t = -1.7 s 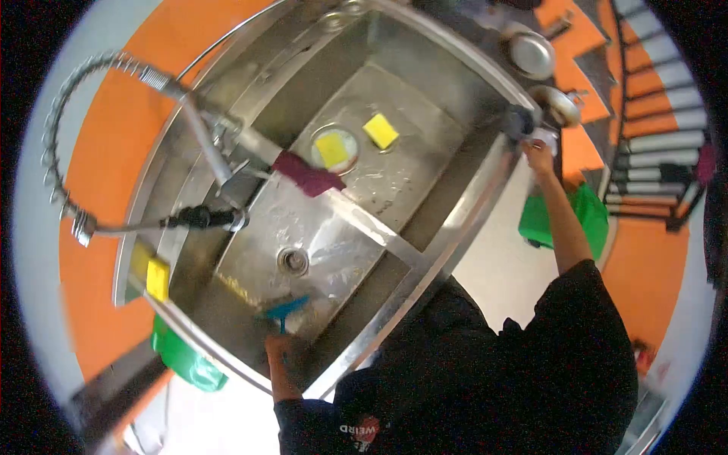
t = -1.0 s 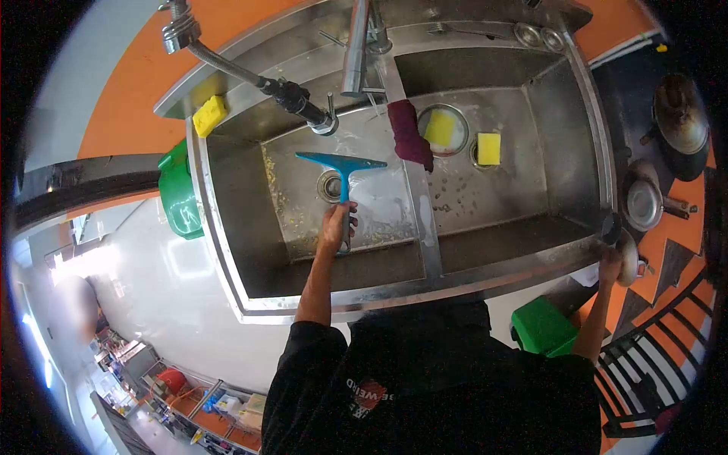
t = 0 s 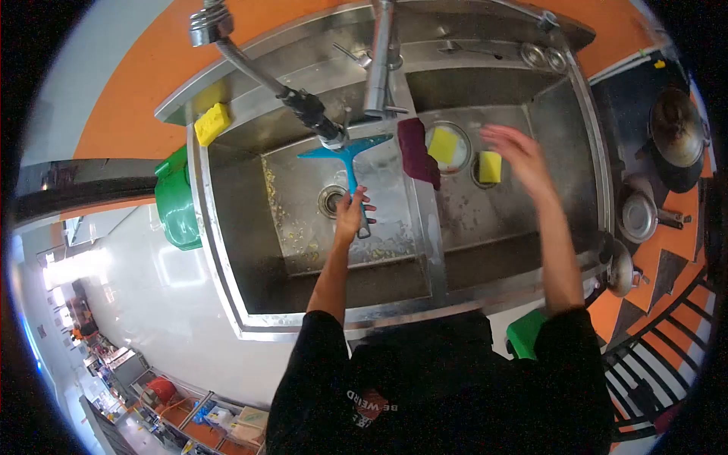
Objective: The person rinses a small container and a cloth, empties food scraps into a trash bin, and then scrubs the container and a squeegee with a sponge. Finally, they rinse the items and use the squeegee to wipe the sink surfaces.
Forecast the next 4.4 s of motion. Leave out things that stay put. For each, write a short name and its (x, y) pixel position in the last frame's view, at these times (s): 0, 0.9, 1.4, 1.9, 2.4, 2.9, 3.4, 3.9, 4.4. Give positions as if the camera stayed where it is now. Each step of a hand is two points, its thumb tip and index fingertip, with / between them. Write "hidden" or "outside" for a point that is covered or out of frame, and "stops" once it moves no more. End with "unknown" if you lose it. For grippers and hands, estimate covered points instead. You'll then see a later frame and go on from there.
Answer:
blue squeegee: (349, 166) (352, 154) (369, 154) (355, 161) (344, 183) (356, 174) (341, 181) (312, 214) (311, 214)
red scouring pad: hidden hidden hidden hidden (443, 150) (412, 163) (356, 188) (307, 221) (300, 228)
soapy yellow sponge: (442, 144) (442, 144) (442, 144) (454, 136) (457, 137) (449, 145) stops
left hand: (360, 187)/(366, 192) (360, 167)/(375, 172) (363, 162)/(374, 168) (365, 182)/(371, 186) (354, 202)/(360, 205) (362, 187)/(368, 193) (322, 200)/(352, 202) (301, 233)/(326, 242) (296, 232)/(320, 252)
right hand: (500, 140)/(491, 128) (376, 99)/(372, 102) (436, 160)/(440, 142) (454, 146)/(451, 146) (455, 143)/(462, 139) (442, 161)/(444, 156) (364, 207)/(359, 196) (313, 228)/(314, 227) (315, 218)/(308, 229)

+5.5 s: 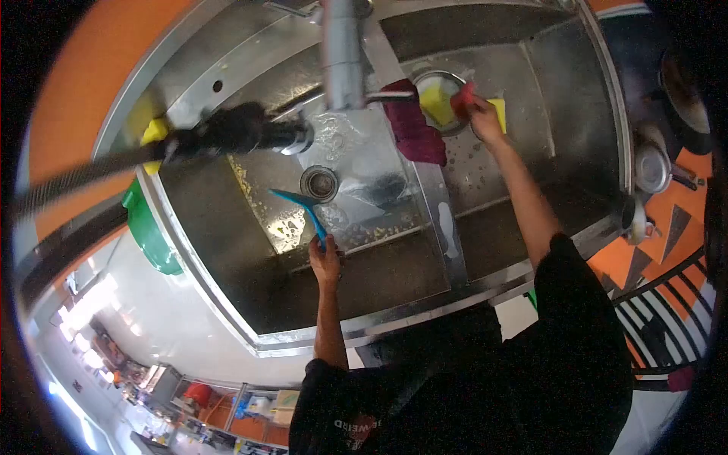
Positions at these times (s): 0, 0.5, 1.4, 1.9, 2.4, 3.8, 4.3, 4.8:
blue squeegee: (312, 214) (323, 206) (286, 260) (284, 264) (280, 256) (292, 272) (286, 270) (262, 306)
red scouring pad: (462, 100) (433, 108) (270, 260) (280, 247) (290, 239) (240, 247) (237, 267) (200, 307)
left hand: (329, 236)/(327, 236) (346, 236)/(328, 233) (306, 290)/(304, 276) (305, 293)/(303, 284) (307, 287)/(298, 271) (299, 291)/(291, 274) (303, 288)/(299, 275) (285, 325)/(279, 307)
right hand: (460, 104)/(455, 98) (433, 107)/(429, 103) (276, 253)/(279, 247) (292, 252)/(279, 244) (301, 242)/(294, 233) (261, 255)/(248, 248) (253, 270)/(241, 262) (216, 315)/(207, 303)

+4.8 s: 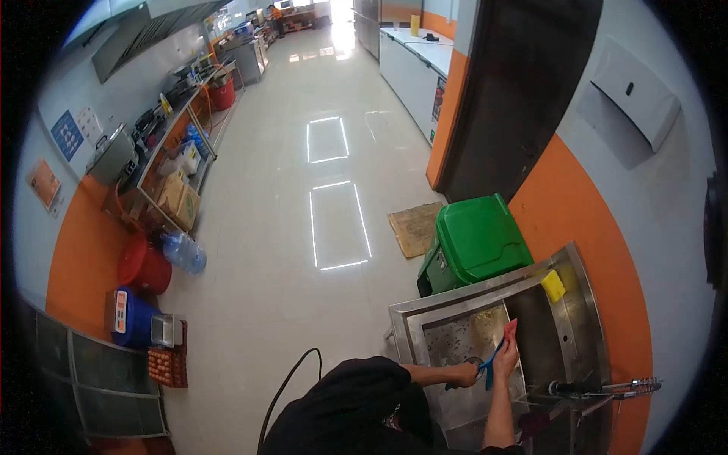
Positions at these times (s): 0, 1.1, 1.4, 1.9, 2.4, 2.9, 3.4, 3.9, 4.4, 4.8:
blue squeegee: (488, 365) (490, 386) (486, 364) (486, 377) (482, 387) (495, 387) (494, 389) (487, 380) (486, 372) (487, 364)
red scouring pad: (511, 330) (533, 326) (557, 376) (530, 447) (524, 442) (517, 437) (516, 389) (490, 377) (495, 372) (497, 385)
left hand: (473, 377)/(473, 370) (467, 394)/(472, 383) (468, 375)/(464, 367) (476, 386)/(470, 382) (472, 396)/(468, 391) (483, 401)/(483, 392) (485, 399)/(482, 392) (476, 389)/(473, 379) (475, 381)/(474, 372) (476, 375)/(473, 367)
right hand: (506, 341)/(508, 334) (535, 332)/(537, 328) (561, 385)/(563, 378) (528, 448)/(529, 446) (508, 430)/(512, 427) (520, 437)/(519, 434) (509, 400)/(516, 392) (498, 381)/(502, 379) (496, 374)/(498, 372) (496, 385)/(498, 388)

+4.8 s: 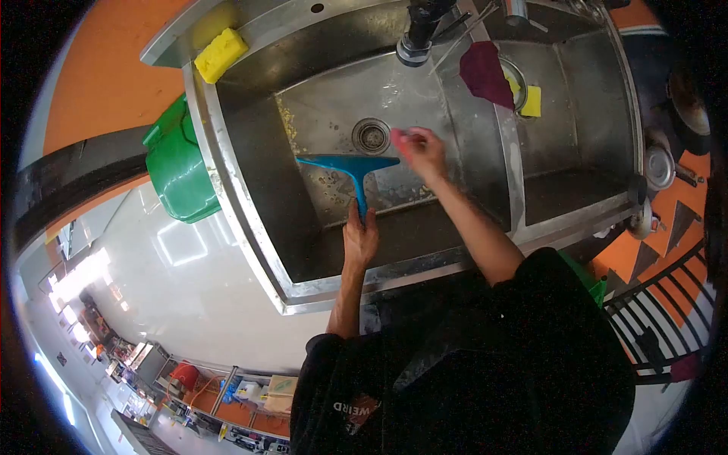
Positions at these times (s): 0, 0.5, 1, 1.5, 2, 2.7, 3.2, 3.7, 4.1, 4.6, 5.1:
blue squeegee: (357, 179) (373, 186) (381, 188) (391, 194) (386, 192) (375, 211) (370, 201) (386, 179) (402, 163) (417, 152) (432, 137)
red scouring pad: (402, 140) (375, 167) (377, 148) (333, 139) (389, 171) (354, 169) (364, 179) (505, 167) (484, 97) (466, 106) (434, 126)
left hand: (372, 210)/(361, 202) (381, 218)/(371, 209) (385, 221)/(376, 208) (391, 227)/(379, 209) (388, 229)/(375, 213) (384, 225)/(371, 212) (384, 221)/(370, 212) (402, 201)/(390, 201) (421, 184)/(410, 188) (428, 171)/(423, 176) (434, 162)/(435, 154)
right hand: (401, 143)/(408, 134) (373, 167)/(374, 164) (379, 151)/(381, 154) (343, 146)/(345, 144) (389, 171)/(393, 170) (366, 173)/(365, 172) (374, 183)/(374, 181) (529, 148)/(523, 141) (491, 87)/(494, 90) (500, 87)/(499, 81) (468, 120)/(463, 111)

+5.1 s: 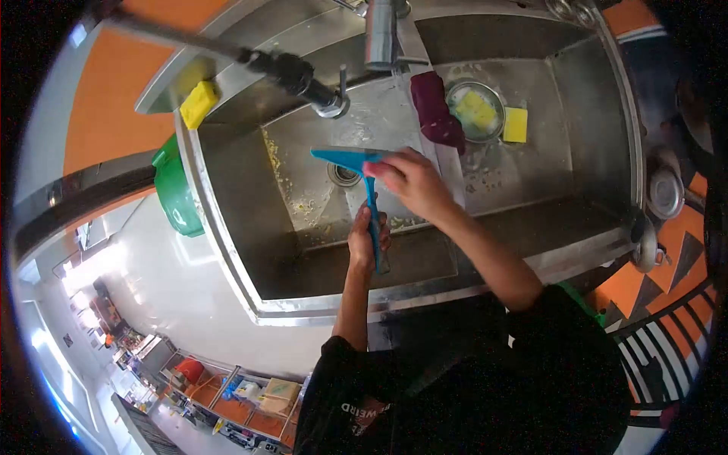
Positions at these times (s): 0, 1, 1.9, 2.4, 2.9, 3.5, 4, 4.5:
blue squeegee: (369, 182) (320, 205) (366, 157) (353, 84) (358, 101) (387, 87) (394, 93) (396, 95)
red scouring pad: (373, 169) (331, 198) (510, 122) stops
left hand: (365, 208)/(375, 197) (320, 234)/(331, 232) (370, 178)/(368, 163) (388, 85)/(391, 80) (403, 77)/(393, 65) (396, 99)/(391, 91) (399, 100)/(388, 75) (394, 94)/(369, 82)
right hand: (390, 169)/(386, 159) (326, 214)/(315, 207) (401, 65)/(397, 71) (362, 71)/(366, 72) (372, 67)/(374, 55) (357, 54)/(373, 46) (371, 57)/(379, 61) (377, 50)/(390, 60)

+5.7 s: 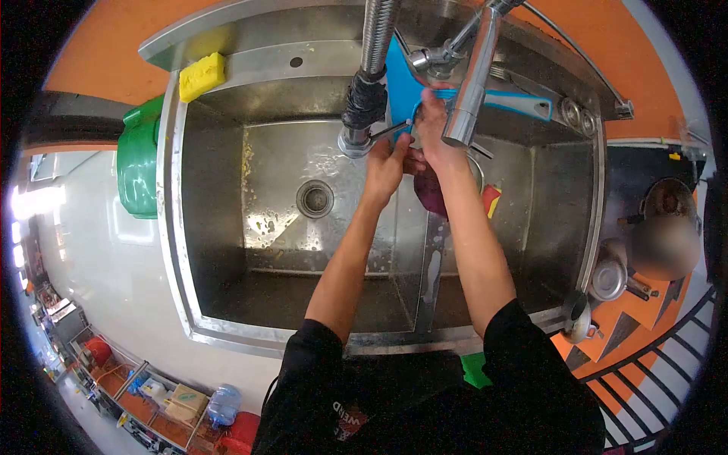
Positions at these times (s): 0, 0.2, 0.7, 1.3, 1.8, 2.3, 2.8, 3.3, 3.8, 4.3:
blue squeegee: (419, 93) (428, 96) (433, 109) (443, 114) (446, 125) (433, 116) (430, 95) (381, 195) (285, 274) (247, 297)
maroon cloth: (429, 191) (429, 191) (429, 191) (429, 191) (429, 191) (429, 191) (429, 191) (429, 191) (429, 198) (421, 288)
left hand: (407, 136)/(412, 141) (410, 131)/(416, 139) (408, 131)/(405, 143) (419, 141)/(416, 142) (428, 161)/(424, 156) (396, 149)/(402, 153) (403, 145)/(409, 145) (352, 199)/(361, 195) (264, 289)/(273, 283) (230, 305)/(238, 299)
right hand: (433, 94)/(436, 86) (408, 108)/(419, 99) (418, 115)/(426, 114) (435, 124)/(439, 120) (457, 113)/(438, 109) (436, 111)/(405, 116) (417, 91)/(415, 96) (395, 206)/(402, 183) (425, 225)/(428, 199) (426, 314)/(433, 303)

